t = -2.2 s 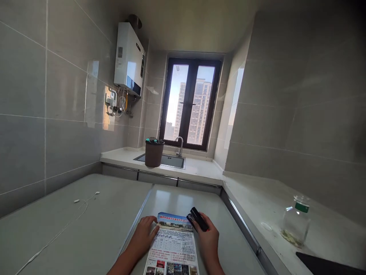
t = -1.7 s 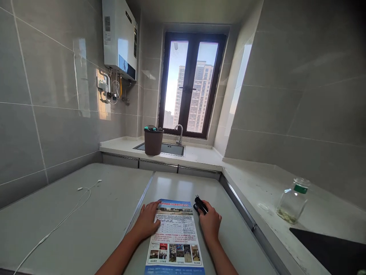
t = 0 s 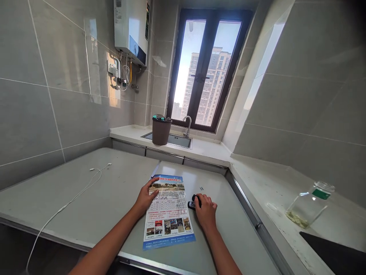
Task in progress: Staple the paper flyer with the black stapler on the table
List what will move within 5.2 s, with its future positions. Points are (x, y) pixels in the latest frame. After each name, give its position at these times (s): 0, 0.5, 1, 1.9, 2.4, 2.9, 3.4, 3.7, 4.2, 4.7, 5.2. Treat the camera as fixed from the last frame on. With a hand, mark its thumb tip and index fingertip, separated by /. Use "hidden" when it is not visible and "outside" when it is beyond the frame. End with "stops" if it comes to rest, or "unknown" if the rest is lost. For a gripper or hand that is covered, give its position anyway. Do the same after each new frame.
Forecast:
black stapler: (195, 202) (191, 211) (186, 213) (186, 215) (185, 217) (190, 213) (193, 204) (195, 199) (170, 203) (204, 215) (204, 215)
colorful paper flyer: (168, 210) (167, 211) (167, 211) (165, 212) (164, 212) (166, 215) (170, 214) (171, 219) (174, 219) (204, 221) (204, 221)
left hand: (160, 190)/(159, 179) (159, 193)/(161, 182) (160, 192)/(162, 181) (161, 193)/(162, 182) (161, 194)/(163, 183) (157, 196)/(161, 186) (159, 202)/(164, 191) (160, 201)/(163, 191) (153, 190)/(155, 188) (155, 185)/(152, 195) (153, 183)/(153, 191)
right hand: (197, 198)/(195, 197) (190, 201)/(191, 211) (184, 205)/(184, 210) (186, 205)/(187, 213) (185, 206)/(186, 215) (189, 205)/(189, 211) unknown

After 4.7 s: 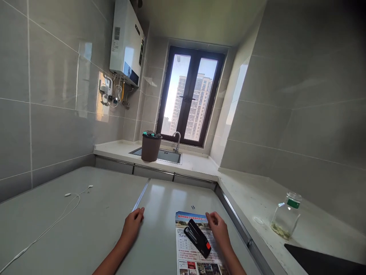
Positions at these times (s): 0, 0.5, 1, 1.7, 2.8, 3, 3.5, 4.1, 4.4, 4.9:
black stapler: (197, 238) (197, 238) (197, 238) (197, 238) (197, 238) (197, 238) (197, 238) (197, 238) (197, 238) (187, 235)
colorful paper flyer: (197, 249) (197, 249) (197, 249) (197, 249) (197, 249) (197, 249) (197, 249) (197, 249) (197, 249) (182, 239)
left hand: (146, 209)/(141, 220) (143, 206)/(143, 216) (147, 214)/(142, 225) (144, 231)/(145, 237) (140, 221)/(136, 223) (139, 221)/(135, 223) (139, 222)/(135, 222) (138, 222)/(135, 222) (138, 222)/(135, 222) (136, 217)/(130, 219)
right hand: (207, 217)/(208, 224) (213, 221)/(218, 229) (213, 221)/(217, 230) (213, 222)/(218, 231) (213, 222)/(218, 231) (213, 222)/(218, 231) (213, 222)/(217, 230) (212, 224)/(217, 231) (208, 218)/(210, 225) (180, 216)/(181, 208)

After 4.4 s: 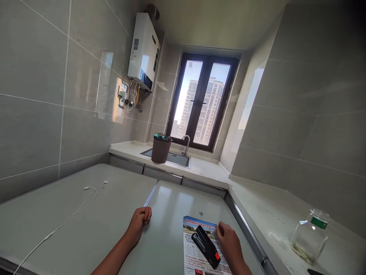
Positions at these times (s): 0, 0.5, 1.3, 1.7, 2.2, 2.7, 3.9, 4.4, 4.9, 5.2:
black stapler: (206, 246) (194, 240) (158, 230) (158, 230) (158, 230) (158, 230) (156, 224) stops
colorful paper flyer: (205, 251) (190, 243) (167, 236) stops
left hand: (147, 220)/(144, 220) (146, 215)/(140, 216) (138, 207)/(131, 212) (138, 208)/(131, 211) (139, 207)/(132, 212) (146, 207)/(145, 205) (156, 216)/(158, 212) stops
right hand: (217, 225)/(219, 233) (187, 219)/(188, 212) (194, 220)/(193, 225) (219, 229)/(219, 236) stops

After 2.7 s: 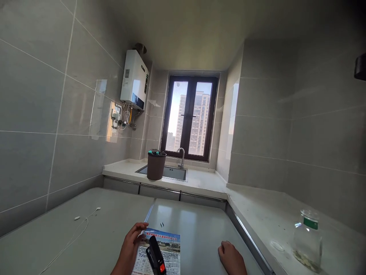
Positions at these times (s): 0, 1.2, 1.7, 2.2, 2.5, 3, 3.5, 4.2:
black stapler: (156, 256) (153, 250) (154, 252) (153, 253) (153, 253) (166, 255) (184, 248) (177, 257)
colorful paper flyer: (160, 257) (160, 257) (160, 257) (160, 257) (160, 257) (164, 257) (174, 256) (177, 263)
left hand: (143, 232)/(141, 231) (153, 241)/(156, 236) (153, 242)/(154, 237) (153, 242)/(154, 237) (153, 241)/(155, 236) (157, 244)/(158, 240) (162, 274)/(167, 264) (160, 270)/(164, 261)

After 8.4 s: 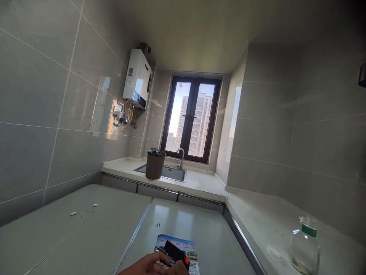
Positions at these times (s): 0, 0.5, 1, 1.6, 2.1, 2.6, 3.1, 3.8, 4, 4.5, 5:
black stapler: (174, 255) (174, 258) (174, 258) (174, 258) (174, 258) (174, 258) (175, 256) (171, 260) (171, 263) (173, 262) (175, 260)
pair of short staple strips: (158, 225) (158, 225) (158, 225) (158, 224) (157, 230) (156, 236) (155, 244) (159, 252) (160, 255) stops
left hand: (161, 266)/(168, 263) outside (158, 256)/outside (154, 233)/(159, 229) (149, 239)/(153, 240) (153, 244)/(156, 245) (154, 245)/(157, 246) (158, 255)/(160, 251) (160, 261)/(161, 259) stops

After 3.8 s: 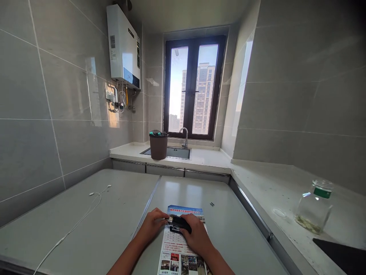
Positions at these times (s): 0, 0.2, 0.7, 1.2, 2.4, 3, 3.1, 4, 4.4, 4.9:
black stapler: (180, 224) (180, 226) (182, 225) (184, 224) (188, 224) (183, 230) stops
left hand: (168, 221)/(170, 218) (170, 226)/(171, 224) (170, 226)/(170, 225) (170, 225)/(171, 225) (165, 223)/(168, 227) (168, 229)/(171, 234) (169, 229)/(171, 234) (172, 229)/(173, 232) (171, 229)/(173, 232) (171, 226)/(167, 230)
right hand: (183, 230)/(180, 218) (183, 231)/(180, 219) (183, 231)/(181, 218) (185, 229)/(184, 216) (187, 228)/(187, 216) (184, 234)/(183, 219) (184, 234)/(183, 220) (182, 233)/(183, 219) (182, 233)/(182, 220) (181, 233)/(180, 221)

